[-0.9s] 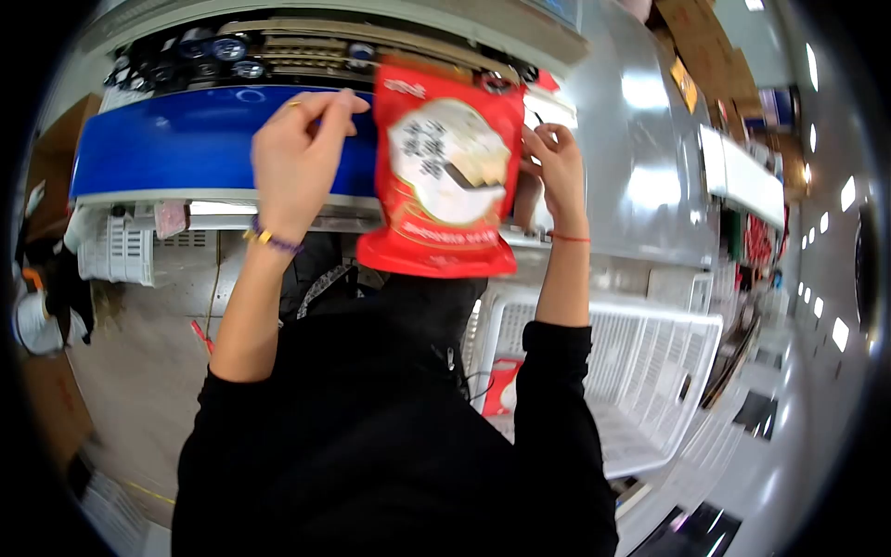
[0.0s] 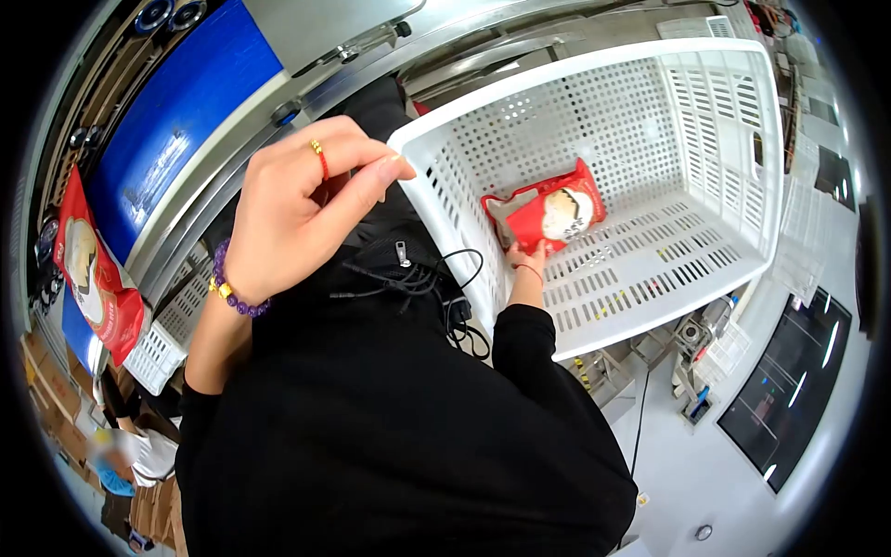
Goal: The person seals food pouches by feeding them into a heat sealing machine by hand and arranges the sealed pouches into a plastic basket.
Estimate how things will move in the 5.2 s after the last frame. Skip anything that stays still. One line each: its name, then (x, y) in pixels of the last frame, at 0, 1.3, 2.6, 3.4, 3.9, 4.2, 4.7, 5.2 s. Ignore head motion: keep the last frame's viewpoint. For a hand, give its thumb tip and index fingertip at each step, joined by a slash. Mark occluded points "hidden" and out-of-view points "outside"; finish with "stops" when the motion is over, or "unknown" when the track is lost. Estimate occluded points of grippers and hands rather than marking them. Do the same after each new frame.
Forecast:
red snack pouch: (560, 213) (191, 171) (198, 41) (72, 330) stops
red snack pouch: (501, 212) (501, 212) (501, 212) (501, 212) (501, 212) (501, 212) (501, 212) (533, 192)
left hand: (379, 162)/(394, 169) (100, 237)/(98, 185) (155, 30)/(160, 39) (313, 281)/(314, 268) (334, 288)/(332, 281) (314, 264)/(315, 260) (287, 232)/(295, 233) (291, 230)/(297, 231)
right hand: (546, 233)/(536, 230) (198, 227)/(194, 150) outside (357, 277)/(352, 266) (392, 288)/(400, 274) (453, 236)/(445, 231) (578, 202)/(601, 201) (562, 211)/(569, 212)

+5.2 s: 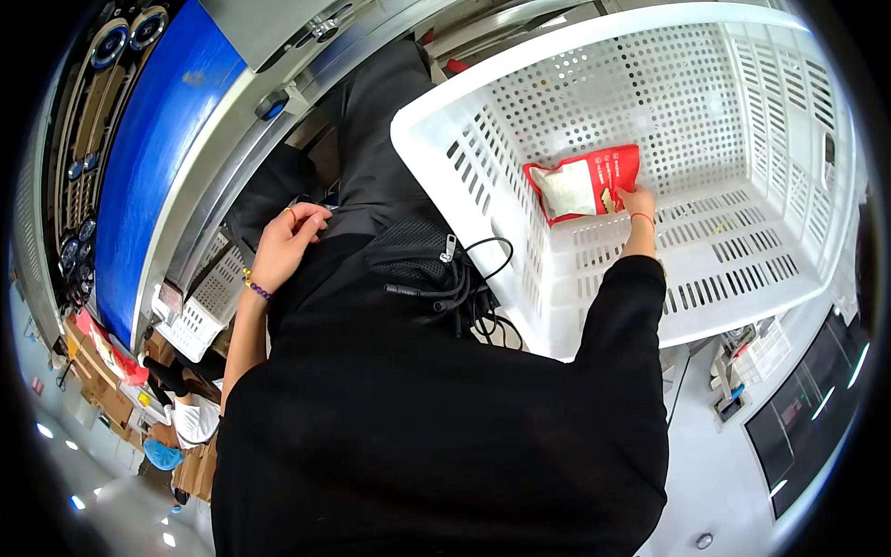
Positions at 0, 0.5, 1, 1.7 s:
red snack pouch: (585, 184) (534, 223) (421, 161) (312, 6)
left hand: (318, 213)/(325, 213) (320, 192)/(329, 181) (200, 327)/(167, 239) (111, 90)/(145, 60)
right hand: (619, 185)/(627, 186) (592, 217)/(586, 190) (222, 504)/(209, 492) outside

